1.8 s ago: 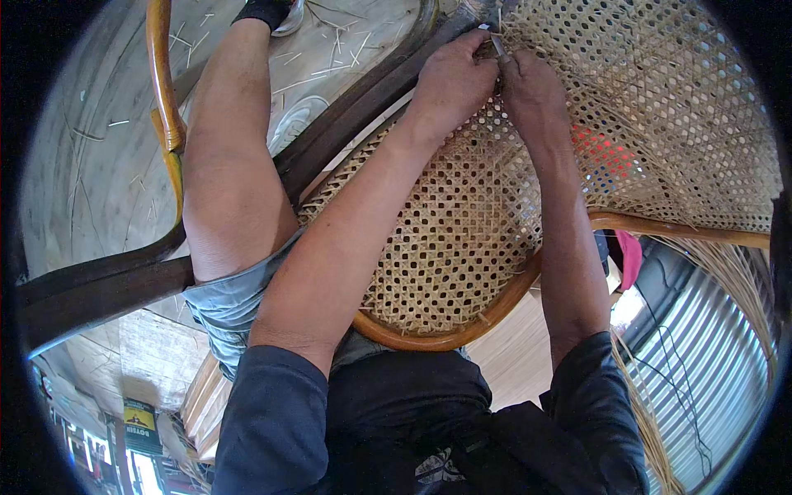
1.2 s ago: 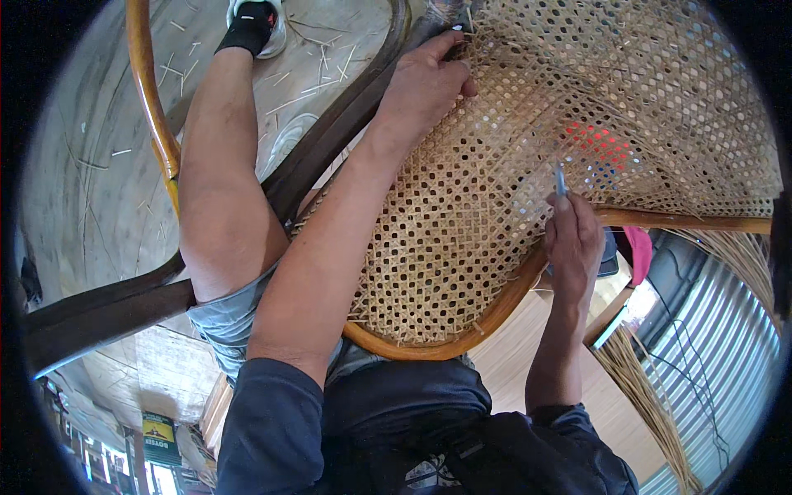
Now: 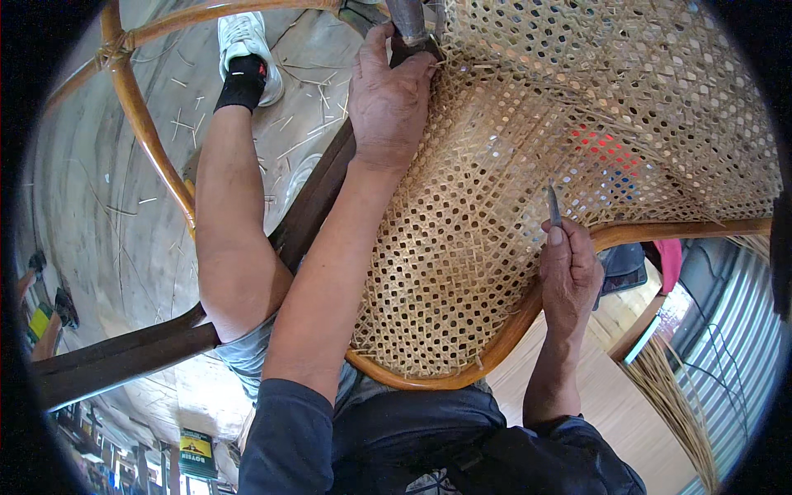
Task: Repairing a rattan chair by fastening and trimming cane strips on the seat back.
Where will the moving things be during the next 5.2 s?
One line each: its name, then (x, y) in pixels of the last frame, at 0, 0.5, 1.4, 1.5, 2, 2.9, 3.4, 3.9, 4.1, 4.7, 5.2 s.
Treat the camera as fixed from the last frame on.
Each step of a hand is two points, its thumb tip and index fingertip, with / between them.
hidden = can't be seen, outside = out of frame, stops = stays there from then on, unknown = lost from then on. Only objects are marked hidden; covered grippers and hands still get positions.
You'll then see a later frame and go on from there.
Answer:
small metal knife: (553, 208) (548, 209) (543, 206) (543, 206) (548, 203) (547, 199) (548, 96) (439, 60) (447, 65) (454, 66) (446, 61)
rattan chair with woven cane seat: (501, 161) (501, 163) (500, 162) (501, 164) (506, 161) (506, 163) (519, 160) (529, 166) stops
left hand: (425, 72)/(430, 59) (427, 72)/(431, 60) (431, 76)/(434, 63) (430, 73)/(432, 60) (430, 88)/(429, 66) (438, 78)/(438, 62) (457, 111)/(447, 88) (473, 120)/(457, 100) (475, 121)/(460, 106) (470, 130)/(461, 119) (471, 128)/(459, 113)
right hand: (553, 233)/(548, 227) (546, 234)/(544, 228) (541, 229)/(543, 223) (541, 229)/(542, 223) (543, 226)/(546, 219) (546, 221)/(549, 218) (549, 115)/(551, 124) (450, 52)/(441, 46) (465, 58)/(450, 52) (474, 53)/(465, 46) (459, 53)/(449, 49)

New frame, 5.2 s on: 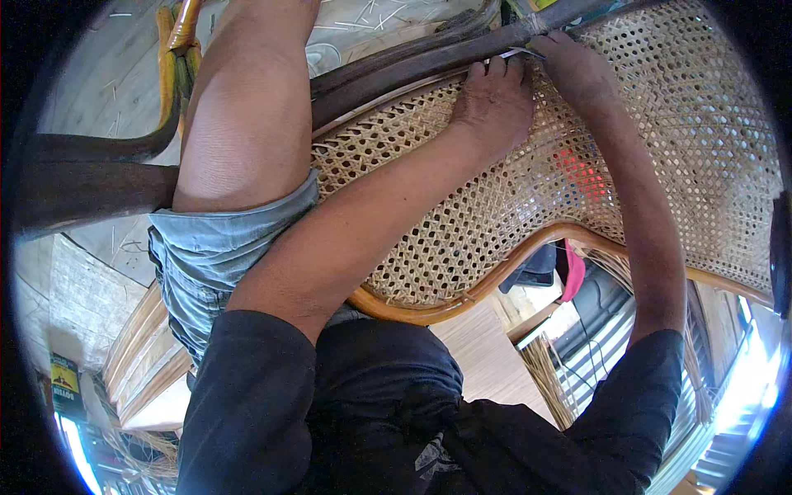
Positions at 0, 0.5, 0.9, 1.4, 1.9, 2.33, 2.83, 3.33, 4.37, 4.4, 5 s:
small metal knife: (530, 52) (530, 44) (529, 44) (530, 48) (529, 46) (516, 50) (516, 51) (508, 49) hidden hidden hidden
rattan chair with woven cane seat: (542, 158) (544, 157) (544, 158) (544, 159) (544, 160) (539, 159) (540, 159) (533, 161) (520, 137) (520, 137) (532, 136)
left hand: (518, 106)/(511, 89) (518, 102)/(513, 86) (518, 103)/(514, 85) (523, 103)/(516, 86) (521, 103)/(513, 86) (519, 99)/(512, 81) (521, 101)/(515, 88) (513, 102)/(510, 86) (511, 49)/(492, 19) (511, 49)/(492, 20) (513, 54)/(527, 43)
right hand: (546, 55)/(537, 47) (553, 56)/(542, 41) (551, 58)/(544, 45) (553, 56)/(545, 46) (548, 53)/(545, 48) (546, 61)/(537, 49) (546, 55)/(539, 46) (548, 56)/(537, 44) (558, 203)/(560, 195) stops

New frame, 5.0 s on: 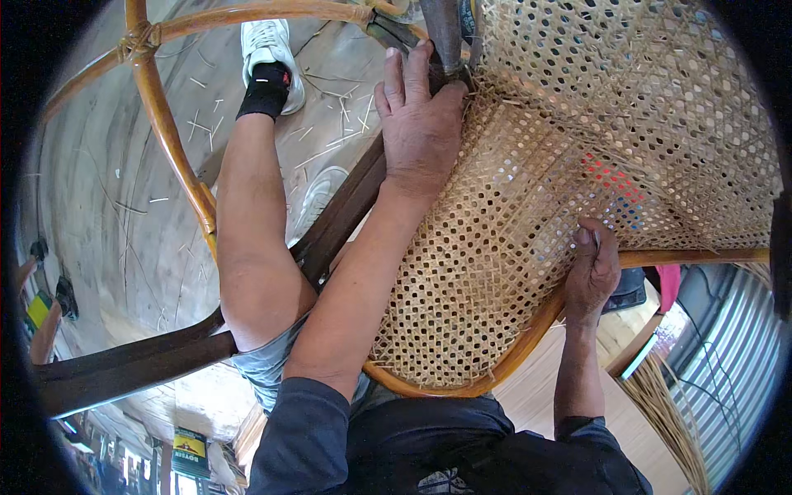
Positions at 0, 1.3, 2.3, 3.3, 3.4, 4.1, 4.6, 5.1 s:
small metal knife: hidden (588, 237) hidden (482, 99) (478, 94) (476, 94) (516, 105) (548, 155)
left hand: (455, 105)/(456, 85) (460, 127)/(458, 96) (469, 121)/(463, 103) (471, 124)/(470, 112) (469, 123)/(468, 106) (474, 121)/(469, 93) (473, 125)/(468, 94) (452, 85)/(428, 66)
right hand: (583, 237)/(582, 223) (580, 236)/(579, 220) (578, 190)/(575, 188) (503, 100)/(507, 98) (496, 88)/(501, 87) (493, 95)/(494, 92) (525, 113)/(542, 111) (542, 175)/(551, 166)

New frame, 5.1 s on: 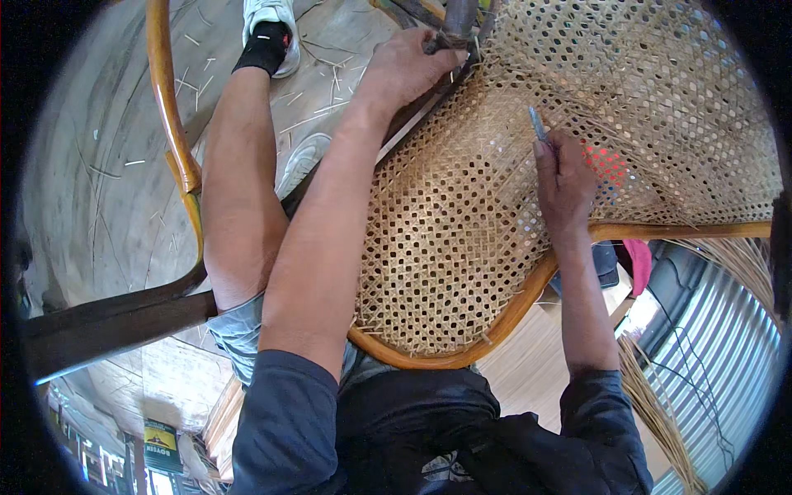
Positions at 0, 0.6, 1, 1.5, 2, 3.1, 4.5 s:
small metal knife: (538, 125) (530, 118) (525, 99) (457, 57) (457, 48) hidden (557, 237)
left hand: (451, 53)/(427, 36) (453, 64)/(432, 43) (451, 63)/(434, 36) (458, 61)/(442, 32) (447, 58)/(430, 22) (455, 57)/(426, 20) (434, 65)/(427, 52)
right hand: (532, 142)/(541, 136) (528, 136)/(537, 129) (521, 115)/(529, 104) (487, 54)/(482, 52) (485, 52)/(481, 49) (541, 64)/(547, 58) (542, 220)/(551, 212)

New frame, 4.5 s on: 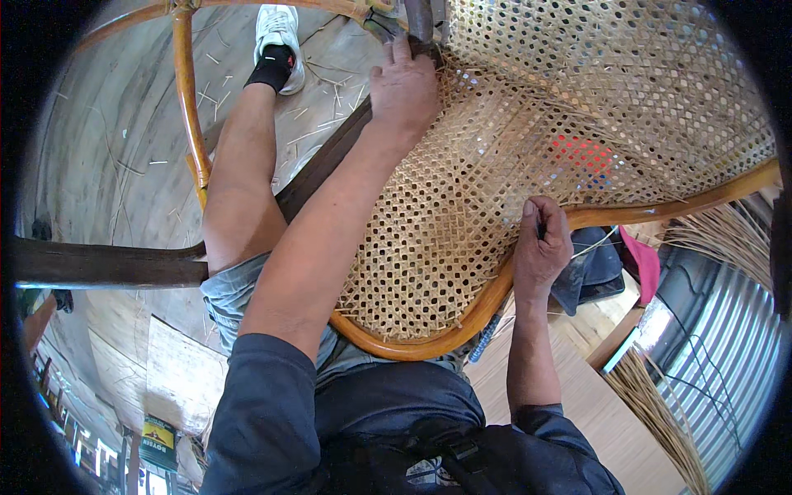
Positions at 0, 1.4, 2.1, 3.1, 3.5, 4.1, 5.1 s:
rattan chair with woven cane seat: (495, 142) (522, 133) (512, 120) (513, 119) (525, 136) (508, 130) (508, 140)
left hand: (422, 76)/(417, 65) (471, 327)/(466, 325) (462, 315)/(455, 311) (463, 315)/(457, 310) (483, 319)/(474, 314) (478, 318)/(465, 308) (488, 326)/(475, 309)
right hand: (526, 210)/(533, 202) (521, 238)/(521, 232) (541, 213)/(538, 208) (534, 239)/(535, 238) (556, 223)/(548, 223) (508, 275)/(506, 276) (571, 335)/(570, 329)

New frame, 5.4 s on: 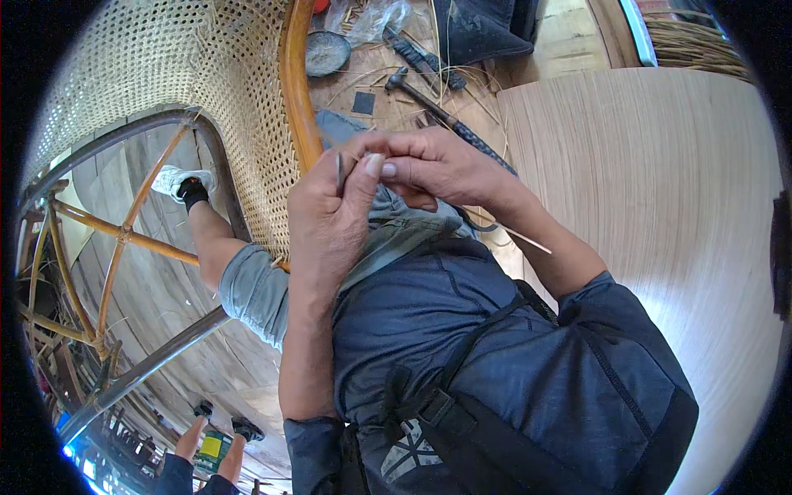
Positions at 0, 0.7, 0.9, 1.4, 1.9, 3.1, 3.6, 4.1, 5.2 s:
small metal knife: (339, 173) (221, 225) (196, 240) (218, 203) (245, 164) hidden hidden hidden (245, 320)
thin cane strip: (476, 213) (283, 195) (266, 204) hidden hidden hidden hidden hidden (208, 253)
left hand: (369, 155)/(369, 147) (238, 201)/(249, 191) (211, 211)/(212, 204) (275, 178)/(282, 172) (247, 174)/(238, 165) (253, 154)/(257, 151) (260, 335)/(256, 330) (384, 299)/(384, 300) (246, 309)/(256, 302)
right hand: (385, 165)/(372, 163) (385, 183)/(375, 183) (373, 196)/(361, 198) (364, 142)/(350, 124) (271, 161)/(270, 155) (263, 113)/(273, 113) (256, 117)/(264, 116) (297, 54)/(305, 58) (227, 278)/(228, 275)

